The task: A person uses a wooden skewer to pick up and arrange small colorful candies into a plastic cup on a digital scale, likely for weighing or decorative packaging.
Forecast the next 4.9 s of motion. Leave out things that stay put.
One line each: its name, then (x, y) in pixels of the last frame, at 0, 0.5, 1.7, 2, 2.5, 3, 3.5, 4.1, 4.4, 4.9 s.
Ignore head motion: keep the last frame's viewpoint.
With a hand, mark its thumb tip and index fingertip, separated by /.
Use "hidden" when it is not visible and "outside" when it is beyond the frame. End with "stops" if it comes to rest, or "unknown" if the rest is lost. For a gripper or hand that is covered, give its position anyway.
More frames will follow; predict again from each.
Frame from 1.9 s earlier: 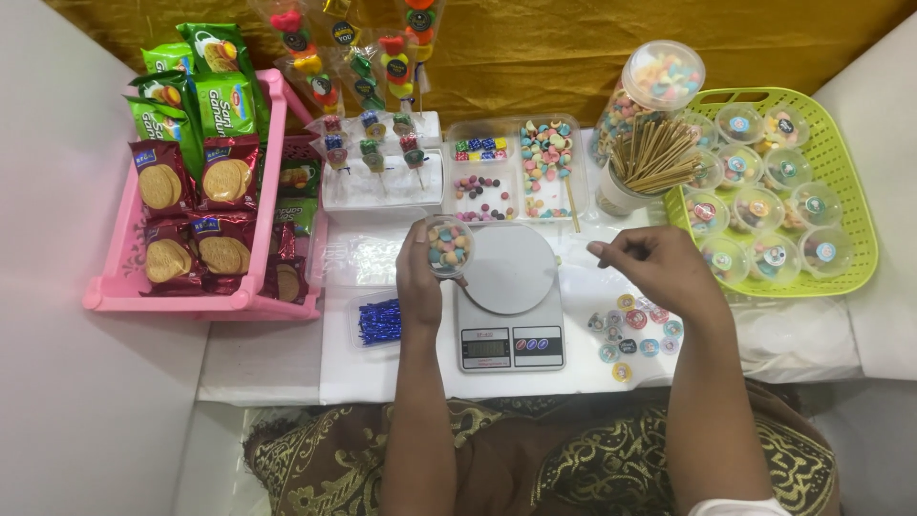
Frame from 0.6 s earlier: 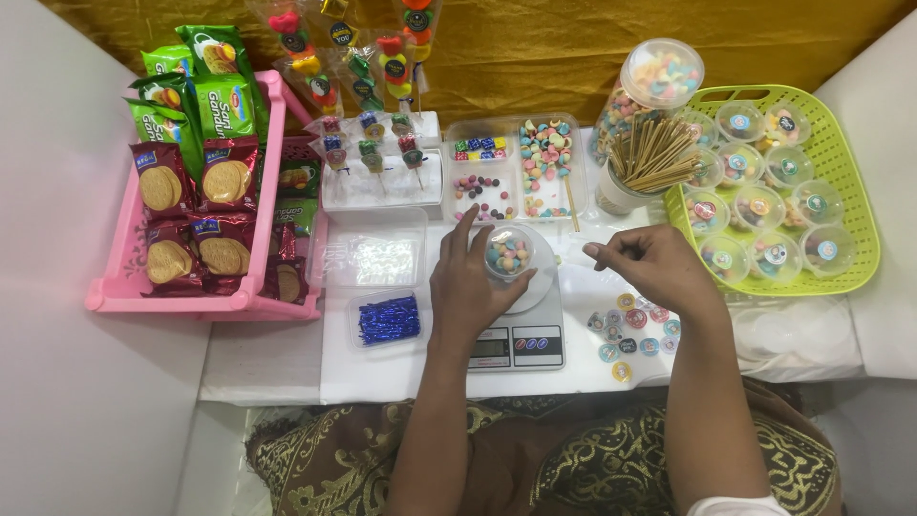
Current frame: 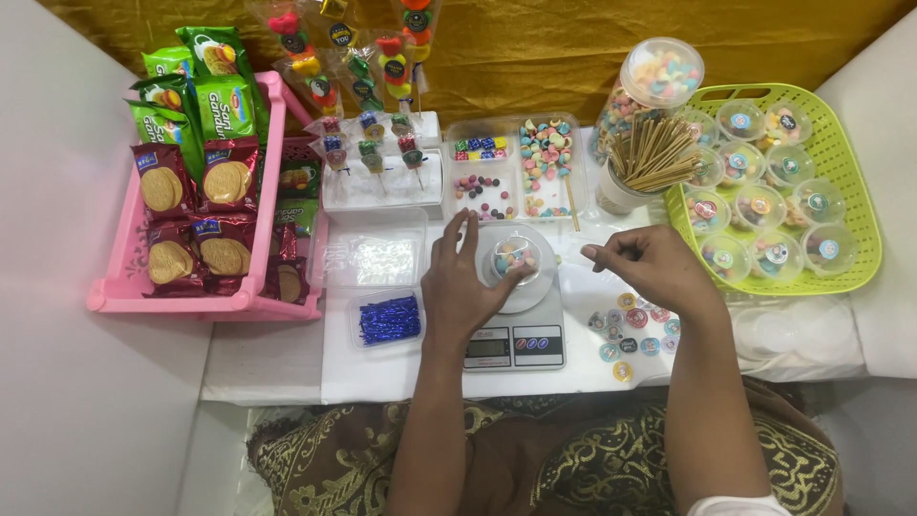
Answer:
round yellow sticker: (626, 301) (626, 301) (626, 301) (626, 301) (626, 301) (626, 301) (626, 301) (627, 297) (627, 296) (608, 268)
left hand: (538, 267)/(475, 215) (387, 251)/(396, 221) (381, 236)/(367, 227) (383, 236)/(373, 229) (402, 232)/(405, 224) (597, 300)/(604, 277) (620, 340)/(616, 309) (617, 346)/(616, 316) (615, 344)/(618, 316) (603, 323)/(614, 292)
right hand: (592, 255)/(597, 274) (578, 289)/(579, 301) (528, 333)/(542, 330) (533, 330)/(546, 334) (597, 279)/(590, 272) (627, 269)/(616, 271) (636, 307)/(630, 287) (628, 305)/(624, 297) (633, 296)/(626, 287) (611, 263)/(607, 250)

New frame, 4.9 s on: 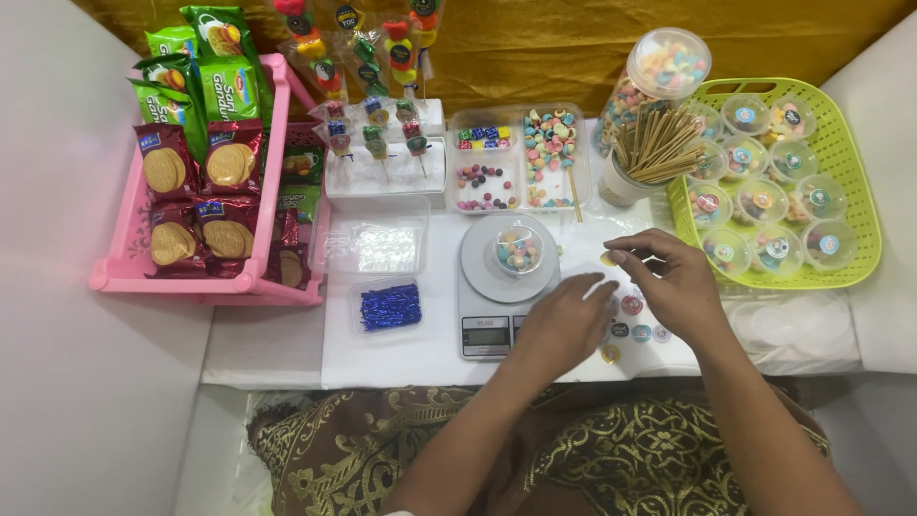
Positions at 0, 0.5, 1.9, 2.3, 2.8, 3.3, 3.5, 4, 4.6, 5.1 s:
lidded cup of pastel candies: (519, 251) (520, 252) (523, 243) (522, 243) (526, 243) (528, 242) (528, 242) (529, 243) (531, 245) (538, 248)
round yellow sticker: (610, 258) (561, 242) (538, 239) (532, 241) (529, 241) (530, 242) (529, 243) (526, 243) (527, 243) (534, 245)
left hand: (604, 313)/(616, 283) (542, 270)/(512, 217) (551, 258)/(498, 199) (554, 258)/(498, 199) (557, 261)/(503, 202) (560, 260)/(508, 204) (557, 261)/(509, 205) (557, 261)/(508, 205) (556, 263)/(498, 202) (562, 269)/(498, 203)
right hand: (614, 253)/(609, 241) (566, 234)/(562, 223) (541, 240)/(548, 234) (535, 243)/(544, 245) (533, 239)/(540, 249) (533, 239)/(540, 253) (534, 241)/(541, 254) (532, 241)/(543, 247) (532, 242)/(549, 217) (523, 251)/(546, 234)

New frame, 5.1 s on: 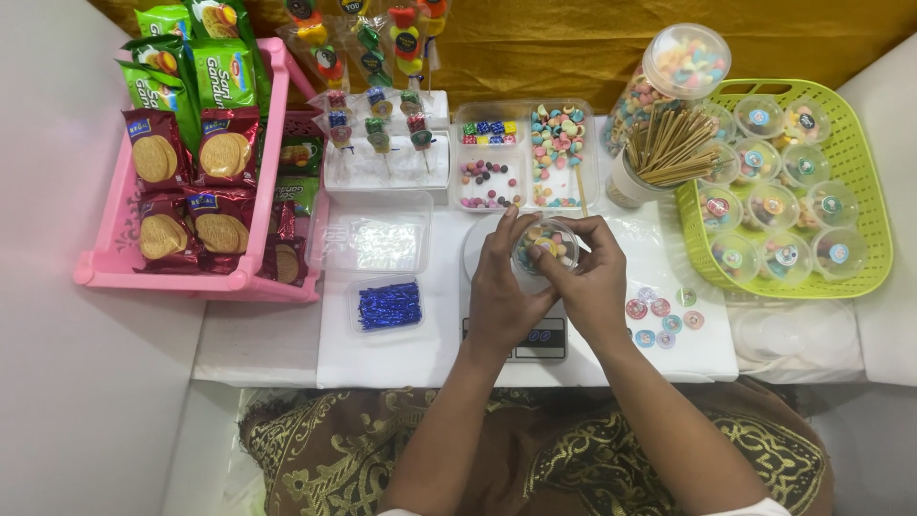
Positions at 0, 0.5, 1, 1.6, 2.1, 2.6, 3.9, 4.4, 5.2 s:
lidded cup of pastel candies: (546, 249) (542, 249) (537, 249) (544, 251) (546, 251) (543, 251) (541, 254) (769, 230) (749, 257)
round yellow sticker: (542, 247) (540, 246) (535, 246) (542, 247) (541, 248) (540, 245) (539, 251) (774, 226) (752, 252)
left hand: (570, 272)/(508, 204) (566, 272)/(501, 201) (564, 269)/(487, 198) (572, 276)/(502, 202) (574, 277)/(500, 201) (573, 276)/(496, 201) (571, 273)/(487, 210) (578, 290)/(497, 207) (478, 238)/(458, 212)
right hand: (531, 252)/(554, 236) (528, 256)/(554, 233) (531, 256)/(545, 234) (531, 256)/(557, 236) (539, 251)/(561, 237) (538, 244)/(557, 237) (517, 286)/(546, 204) (748, 255)/(787, 188) (803, 294)/(806, 287)

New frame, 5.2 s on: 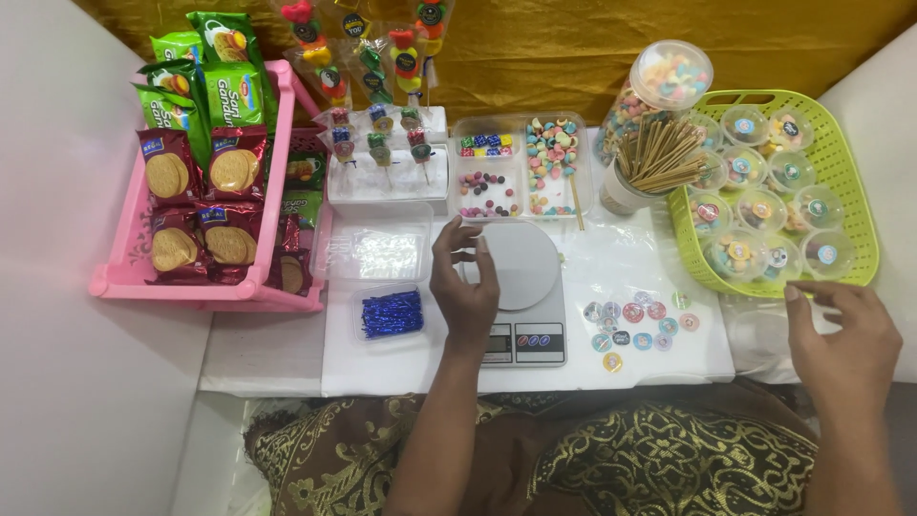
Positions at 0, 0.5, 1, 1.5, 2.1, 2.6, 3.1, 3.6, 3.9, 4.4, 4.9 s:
clear plastic cup with hinged lid: (769, 338) (769, 338) (769, 338) (833, 354) (616, 288) (490, 227) (483, 229) (475, 231) (481, 232) (466, 226) (475, 235)
small wooden tongs: (576, 204) (576, 204) (576, 204) (576, 204) (576, 204) (576, 204) (573, 198) (570, 177) (571, 173) (544, 171) (531, 184)
left hand: (479, 244)/(460, 219) (477, 242)/(465, 223) (476, 244)/(463, 224) (489, 241)/(490, 233) (613, 348)/(600, 253) (516, 244)/(467, 208) (511, 244)/(456, 209) (503, 245)/(445, 212) (506, 246)/(448, 211) (493, 240)/(434, 210) (501, 243)/(443, 213)
right hand: (794, 293)/(798, 287) (755, 344)/(784, 324) (767, 346)/(802, 334) (812, 354)/(878, 358) (584, 328)/(662, 294) (595, 225)/(584, 213) (578, 218)/(572, 208) (584, 156)/(581, 138) (581, 156)/(590, 127) (571, 160)/(574, 152) (549, 170)/(550, 165)

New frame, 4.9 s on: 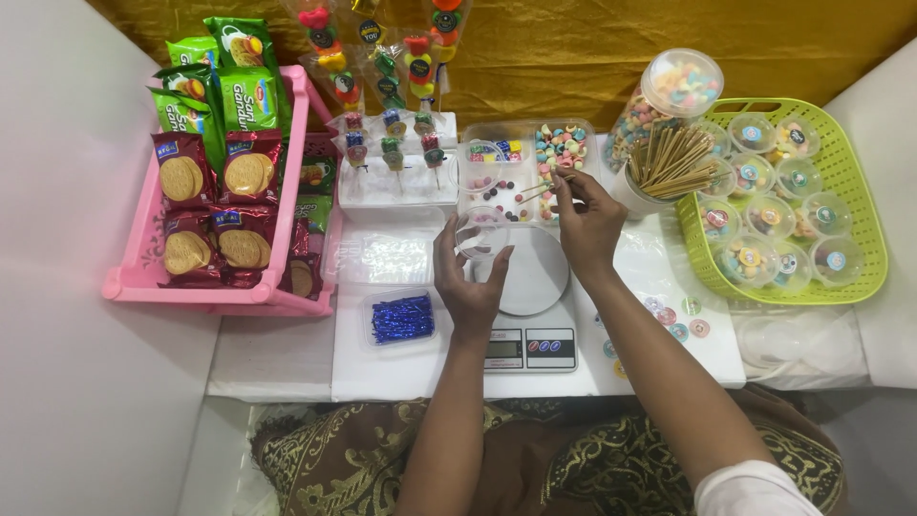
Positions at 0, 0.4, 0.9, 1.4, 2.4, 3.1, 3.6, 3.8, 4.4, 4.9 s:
small wooden tongs: (542, 189) (544, 189) (530, 219) (560, 179) (559, 197) (552, 177) (517, 190) (517, 189) (559, 174) (523, 216)
left hand: (510, 248)/(451, 217) (517, 248)/(460, 212) stops
right hand: (557, 176)/(558, 170) (565, 177)/(565, 170) (560, 209)/(559, 205) (600, 174)/(603, 166) (618, 192)/(618, 185) (609, 180)/(609, 172) (548, 181)/(548, 176) (546, 181)/(546, 176) (608, 172)/(611, 165) (541, 210)/(540, 206)

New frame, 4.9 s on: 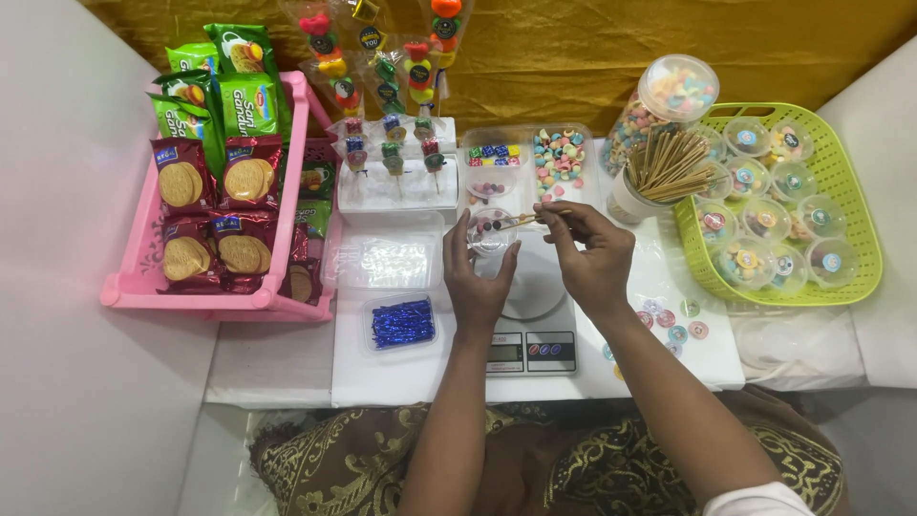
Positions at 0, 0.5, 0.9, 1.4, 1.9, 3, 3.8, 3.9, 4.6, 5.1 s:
small wooden tongs: (526, 219) (554, 174) (526, 183) (564, 171) (531, 213) (558, 184) (511, 227) (528, 216) (539, 208) (552, 202)
right hand: (543, 213)/(542, 209) (606, 175)/(604, 167) (555, 174)/(555, 168) (617, 167)/(618, 160) (550, 206)/(550, 201) (613, 176)/(609, 170) (524, 226)/(521, 217) (544, 211)/(540, 202) (563, 198)/(563, 192) (584, 194)/(585, 189)

